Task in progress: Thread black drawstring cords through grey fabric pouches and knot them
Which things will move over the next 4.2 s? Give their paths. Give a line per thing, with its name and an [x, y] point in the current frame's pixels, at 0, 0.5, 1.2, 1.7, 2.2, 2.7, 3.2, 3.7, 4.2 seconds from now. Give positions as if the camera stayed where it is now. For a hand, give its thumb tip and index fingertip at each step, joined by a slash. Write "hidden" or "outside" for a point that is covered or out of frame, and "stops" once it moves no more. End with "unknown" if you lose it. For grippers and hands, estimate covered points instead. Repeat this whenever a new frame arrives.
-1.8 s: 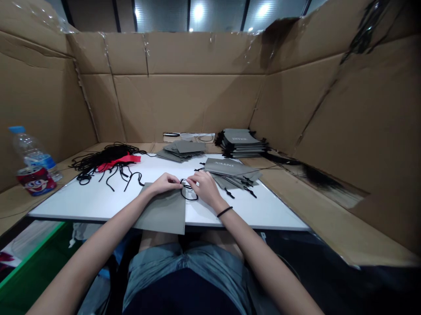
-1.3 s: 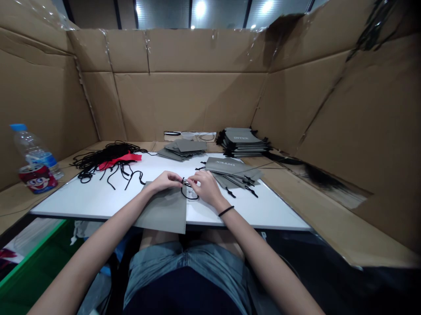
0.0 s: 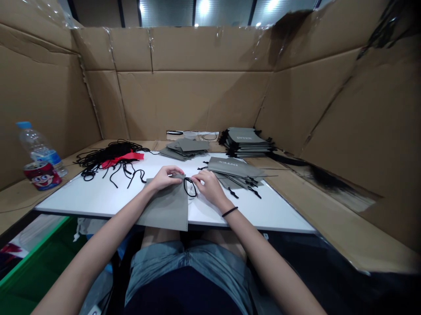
right hand: [191, 178]/[192, 184] [190, 179]/[192, 185] [191, 178]/[191, 184] [188, 181]/[188, 185] [190, 181]/[186, 178] [201, 173]/[205, 185] [198, 175]/[203, 186] [199, 175]/[204, 186] [196, 178]/[201, 188]

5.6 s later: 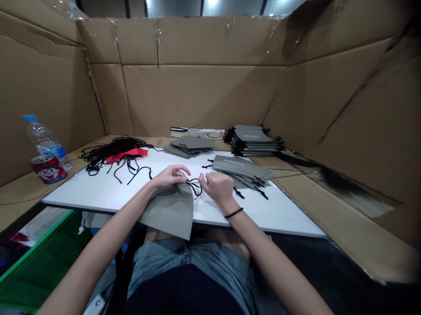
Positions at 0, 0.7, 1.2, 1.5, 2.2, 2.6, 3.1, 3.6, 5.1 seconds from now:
grey fabric pouch: [170, 211] [168, 211] [161, 212] [164, 214] [188, 219] [191, 224] [195, 229] [209, 236] [208, 234]
black drawstring cord: [195, 187] [194, 186] [194, 189] [194, 188] [210, 187] [213, 190] [213, 188] [153, 209] [159, 213]
thin metal threading needle: [255, 179] [255, 178] [244, 175] [245, 176] [241, 174] [237, 172] [235, 174] [224, 172] [230, 173]
left hand: [189, 180]/[189, 176] [190, 181]/[190, 179] [191, 182]/[189, 180] [189, 178]/[187, 179] [195, 185]/[189, 192] [194, 191]/[184, 198] [197, 188]/[184, 196] [207, 192]/[190, 196] [200, 193]/[185, 200]
right hand: [203, 173]/[208, 184] [204, 172]/[211, 183] [213, 168]/[213, 180] [217, 167]/[217, 180] [213, 168]/[215, 180] [212, 174]/[215, 184] [214, 167]/[219, 181] [211, 168]/[217, 182] [216, 164]/[223, 179]

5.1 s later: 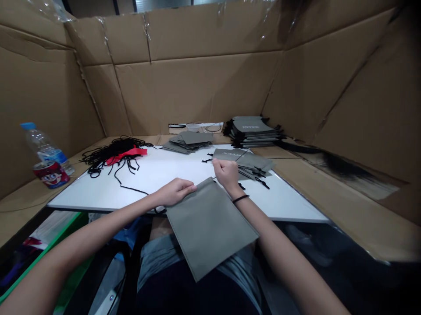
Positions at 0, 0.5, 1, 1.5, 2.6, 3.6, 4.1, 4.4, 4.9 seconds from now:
grey fabric pouch: [210, 227] [207, 225] [197, 215] [206, 211] [200, 198] [199, 198] [199, 194] [200, 187] [200, 184]
black drawstring cord: [160, 209] [160, 207] [154, 194] [160, 196] [163, 178] [161, 178] [163, 176] [165, 170] [156, 163]
thin metal threading needle: [229, 165] [233, 165] [233, 169] [233, 168] [222, 169] [221, 168] [221, 166] [224, 164] [227, 165]
left hand: [199, 187]/[185, 195] [205, 186]/[190, 193] [199, 182]/[184, 187] [203, 176]/[192, 183] [169, 169]/[166, 172] [151, 154]/[159, 155] [162, 162]/[167, 164] [158, 157]/[168, 170] [146, 162]/[148, 156]
right hand: [215, 158]/[222, 172] [220, 157]/[226, 172] [226, 155]/[230, 170] [223, 156]/[226, 172] [225, 158]/[221, 168] [226, 158]/[222, 169] [229, 158]/[224, 168] [234, 157]/[229, 165] [239, 157]/[236, 164]

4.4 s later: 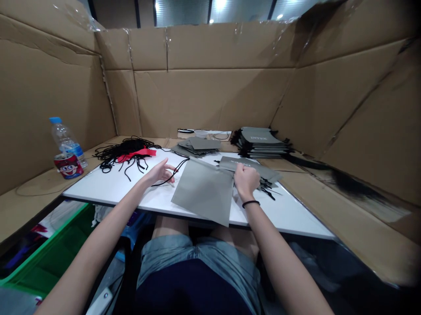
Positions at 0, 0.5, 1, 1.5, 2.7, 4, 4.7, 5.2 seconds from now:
black drawstring cord: [174, 171] [166, 163] [166, 155] [176, 170] [172, 180] [173, 178] [175, 175] [175, 175]
left hand: [169, 158]/[176, 171] [157, 162]/[159, 156] [136, 146]/[145, 150] [171, 161]/[170, 169] [177, 170]/[175, 172] [172, 169]/[177, 167] [174, 168]/[177, 160] [175, 170]/[177, 162]
right hand: [241, 165]/[235, 173] [246, 165]/[242, 171] [245, 166]/[240, 172] [239, 165]/[234, 174] [233, 167]/[229, 177] stops

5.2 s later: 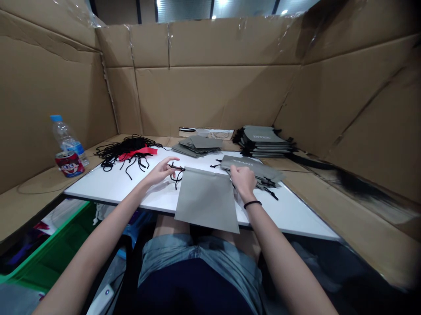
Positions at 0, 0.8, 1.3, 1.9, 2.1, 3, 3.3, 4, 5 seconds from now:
grey fabric pouch: [207, 199] [208, 199] [208, 199] [211, 211] [211, 212] [207, 209] [207, 208] [201, 207] [181, 191]
black drawstring cord: [177, 174] [177, 175] [175, 175] [170, 192] [170, 193] [172, 190] [172, 190] [167, 184] [206, 170]
thin metal threading needle: [228, 174] [228, 174] [228, 175] [226, 178] [226, 178] [231, 177] [231, 177] [234, 176] [242, 173]
left hand: [177, 169]/[179, 161] [173, 166]/[170, 164] [164, 163]/[169, 165] [183, 182]/[176, 186] [182, 184]/[174, 188] [181, 181]/[175, 184] [179, 181]/[173, 183] [175, 177]/[168, 180] [164, 162]/[158, 167]
right hand: [234, 168]/[231, 178] [235, 168]/[231, 177] [234, 168]/[230, 177] [227, 165]/[227, 178] [227, 165]/[227, 178] [237, 165]/[234, 176] [238, 165]/[235, 176] [241, 169]/[240, 177] [254, 167]/[252, 173]

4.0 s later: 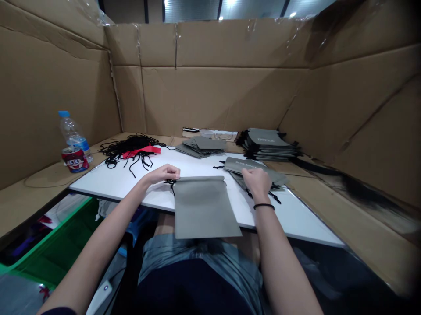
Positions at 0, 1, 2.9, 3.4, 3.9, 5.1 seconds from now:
grey fabric pouch: [205, 207] [185, 191] hidden [150, 168] [180, 180] [190, 179]
black drawstring cord: [171, 184] [211, 171] hidden [178, 151] [205, 161] [216, 174]
thin metal threading needle: [238, 179] [247, 176] [237, 168] [224, 176] [219, 178] hidden
left hand: [180, 177]/[172, 179] [169, 162]/[163, 166] unknown
right hand: [246, 172]/[244, 180] [259, 170]/[256, 176] [262, 169]/[257, 174] [227, 173]/[229, 180] [216, 179]/[212, 171] [224, 177]/[219, 169]

